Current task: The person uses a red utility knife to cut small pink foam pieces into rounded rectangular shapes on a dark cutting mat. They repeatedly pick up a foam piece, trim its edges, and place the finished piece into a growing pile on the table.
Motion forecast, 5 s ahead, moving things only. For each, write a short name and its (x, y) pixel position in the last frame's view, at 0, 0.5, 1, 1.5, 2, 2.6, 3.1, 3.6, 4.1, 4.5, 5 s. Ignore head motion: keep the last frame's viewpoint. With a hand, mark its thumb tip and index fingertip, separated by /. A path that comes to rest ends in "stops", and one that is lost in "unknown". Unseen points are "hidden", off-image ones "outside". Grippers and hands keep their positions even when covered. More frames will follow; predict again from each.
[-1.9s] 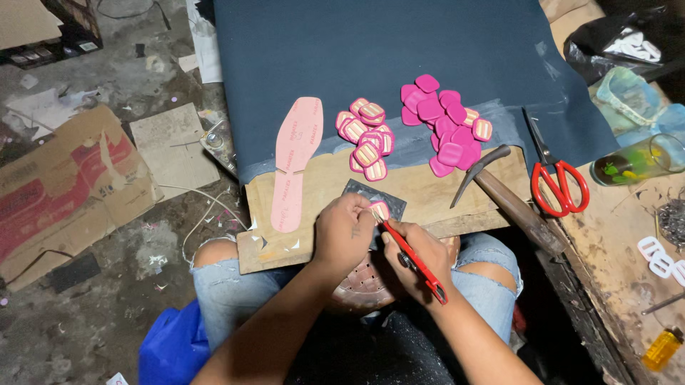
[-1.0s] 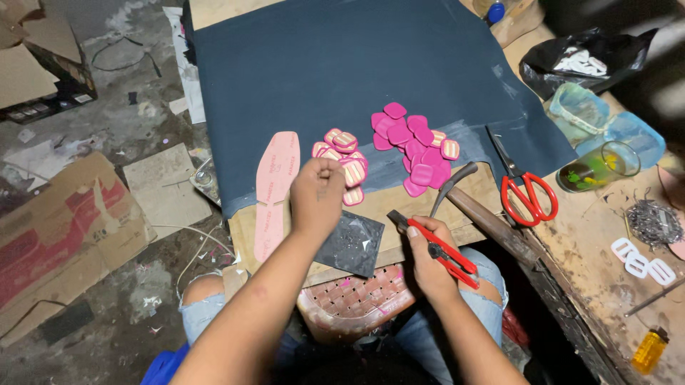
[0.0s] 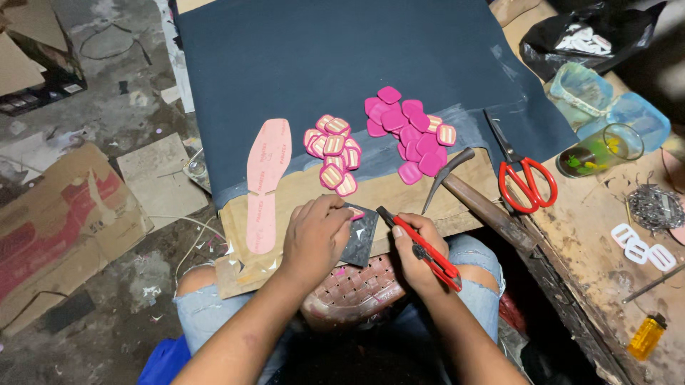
red utility knife: (422, 247) (393, 238) (388, 236) (381, 237) (379, 228) (357, 272) (355, 269) (370, 255) (385, 257) (376, 267) (422, 259)
pink foam piece with cream buckle: (355, 214) (343, 221) stops
left hand: (349, 222)/(350, 213) (333, 238)/(331, 222) (334, 238)/(327, 221) (335, 236)/(328, 223) (331, 238)/(324, 224) (329, 237)/(325, 225) (329, 238)/(324, 225) (330, 239)/(326, 228) (331, 225)/(330, 226) (329, 227)/(330, 230) (331, 223)/(330, 216)
right hand: (397, 229)/(404, 216) (364, 228)/(367, 215) (358, 227)/(361, 214) (348, 227)/(351, 216) (348, 228)/(351, 220) (333, 249)/(333, 236) (331, 245)/(331, 232) (344, 244)/(346, 228) (355, 244)/(359, 229) (348, 250)/(350, 236) (391, 242)/(396, 228)

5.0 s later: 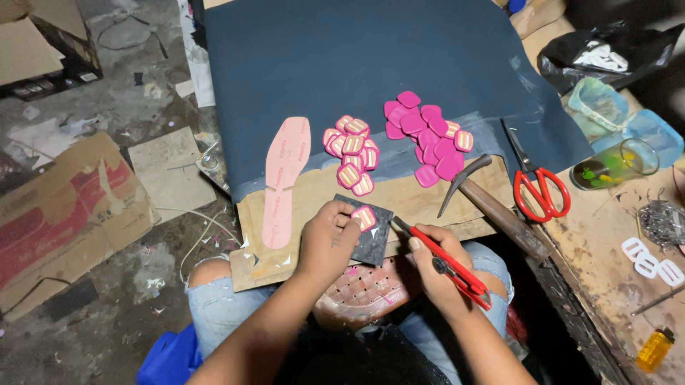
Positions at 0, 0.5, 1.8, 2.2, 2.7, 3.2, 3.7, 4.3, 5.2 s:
red utility knife: (444, 260) (449, 248) (444, 246) (431, 247) (418, 229) (410, 245) (404, 239) (408, 261) (380, 278)
pink foam piece with cream buckle: (364, 218) hidden (375, 139) stops
pink foam piece with cream buckle: (427, 175) (427, 175) (371, 226) (369, 228) (364, 224) stops
left hand: (357, 220)/(354, 213) (383, 134)/(381, 130) (369, 247)/(370, 227) (368, 245)/(362, 226) (360, 240)/(359, 232) (360, 238)/(357, 223) (358, 236)/(355, 230) (347, 230)/(344, 217) (350, 240)/(350, 233)
right hand: (415, 241)/(418, 228) (424, 231)/(428, 219) (418, 231)/(423, 220) (405, 231)/(411, 216) (393, 216)/(397, 204) (382, 231)/(387, 217) (374, 229)/(378, 223) (379, 246)/(384, 233) (356, 251)/(357, 235)

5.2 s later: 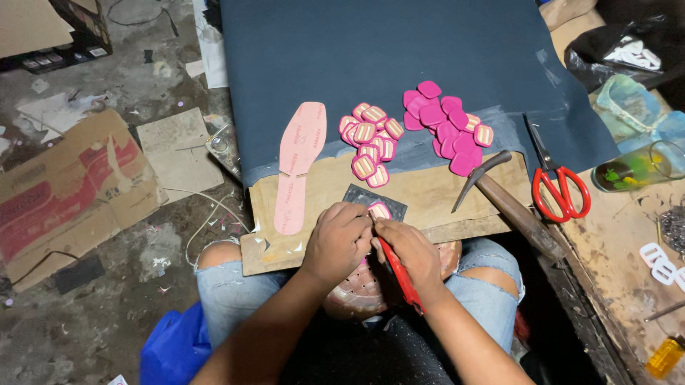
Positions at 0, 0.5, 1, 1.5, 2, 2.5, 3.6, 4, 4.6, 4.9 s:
red utility knife: (399, 271) (402, 259) (431, 256) (422, 256) (462, 229) (464, 228) (456, 235) (432, 247) (425, 243) (427, 241)
pink foam piece with cream buckle: (379, 212) (378, 213) (380, 214) (381, 217) (384, 156) hidden (384, 143) stops
left hand: (369, 230)/(369, 223) (369, 230)/(368, 224) (374, 216)/(374, 209) (372, 217)/(371, 214) (380, 153)/(381, 145) (452, 119)/(456, 112) (380, 226)/(379, 216) (374, 213)/(371, 211) stops
right hand: (375, 242)/(378, 226) (380, 244)/(380, 224) (402, 242)/(407, 225) (395, 241)/(397, 229) (439, 212)/(441, 199) (442, 210)/(443, 198) (428, 219)/(425, 206) (405, 230)/(408, 215) (395, 225)/(398, 213) (396, 228)/(398, 220)

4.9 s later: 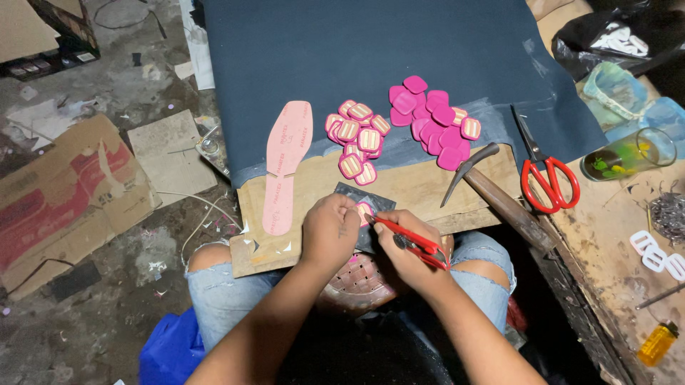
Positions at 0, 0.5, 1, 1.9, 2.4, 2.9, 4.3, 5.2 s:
red utility knife: (410, 237) (397, 263) (385, 267) (397, 254) (388, 266) (420, 252) (444, 215) (407, 230)
pink foam piece with cream buckle: (364, 213) (364, 211) (365, 209) (362, 211) (363, 212) (362, 211) (367, 138) (367, 138)
pink foam piece with cream buckle: hidden hidden hidden hidden hidden hidden (362, 167) (350, 212)
left hand: (352, 210)/(352, 208) (349, 211)/(351, 206) (351, 209)/(352, 205) (349, 214)/(350, 211) (344, 214)/(346, 211) (349, 214)/(350, 211) (373, 174)/(377, 162) (345, 209)/(339, 203)
right hand: (379, 226)/(381, 217) (370, 244)/(374, 222) (360, 238)/(365, 221) (369, 236)/(373, 216) (364, 247)/(364, 228) (393, 233)/(400, 216) (422, 198)/(424, 184) (379, 219)/(379, 203)

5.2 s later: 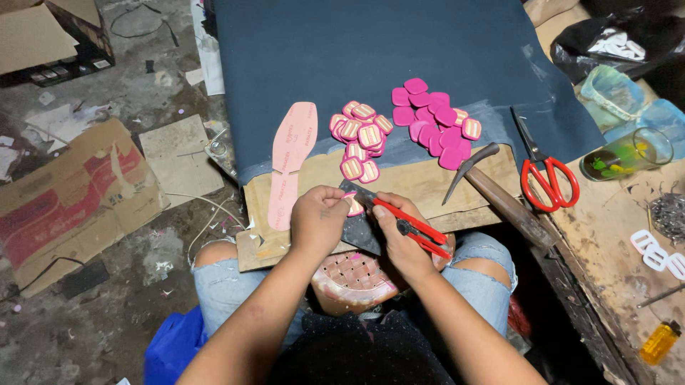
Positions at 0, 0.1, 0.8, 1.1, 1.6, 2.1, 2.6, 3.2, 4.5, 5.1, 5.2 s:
red utility knife: (407, 221) (405, 219) (393, 215) (391, 222) (398, 228) (391, 226) (385, 235) (381, 230) (418, 201) (440, 152) (440, 150)
pink foam piece with cream buckle: (352, 204) (353, 204) (350, 204) (351, 205) (352, 203) (351, 201) (350, 203) (350, 204) (353, 203) (367, 112) (366, 113)
left hand: (347, 201)/(342, 196) (348, 200)/(344, 197) (347, 202)/(343, 201) (345, 204)/(342, 204) (343, 207)/(343, 205) (341, 205)/(341, 202) (341, 203)/(342, 201) (339, 206)/(340, 204) (344, 209)/(340, 205) (370, 108)/(370, 103) (384, 103)/(386, 102)
right hand: (380, 211)/(380, 197) (380, 210)/(379, 196) (363, 206)/(365, 197) (361, 213)/(365, 204) (367, 218)/(369, 207) (359, 216)/(364, 202) (352, 217)/(354, 204) (350, 217)/(352, 205) (381, 194)/(383, 194) (410, 151)/(413, 169) (410, 150)/(413, 170)

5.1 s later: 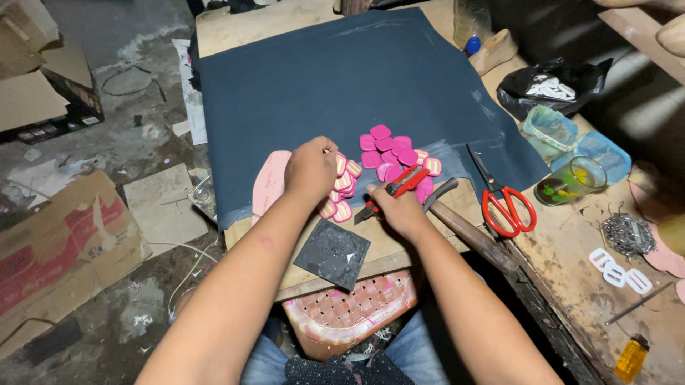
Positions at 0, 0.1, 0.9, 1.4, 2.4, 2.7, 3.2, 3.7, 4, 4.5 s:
red utility knife: (398, 188) (399, 186) (398, 185) (397, 219) (372, 211) (368, 218) (368, 225) (359, 228) (354, 229) (348, 217)
pink foam piece with cream buckle: (370, 159) (370, 159) (367, 153) (322, 251) (321, 229) (323, 222) stops
small dark cutting mat: (333, 253) (333, 253) (333, 253) (334, 255) (326, 239) stops
left hand: (331, 153)/(332, 149) (344, 148)/(346, 147) (363, 151)/(366, 147) (312, 269)/(314, 254) (315, 244)/(308, 223) (319, 237)/(308, 219) (317, 232)/(309, 216) stops
right hand: (371, 188)/(376, 205) (372, 187)/(377, 205) (372, 184)/(378, 202) (367, 212)/(365, 228) (338, 209)/(338, 210) (335, 215)/(337, 206) (339, 223)/(338, 210) (330, 225)/(329, 213) (326, 224)/(326, 214) (324, 226)/(325, 223)

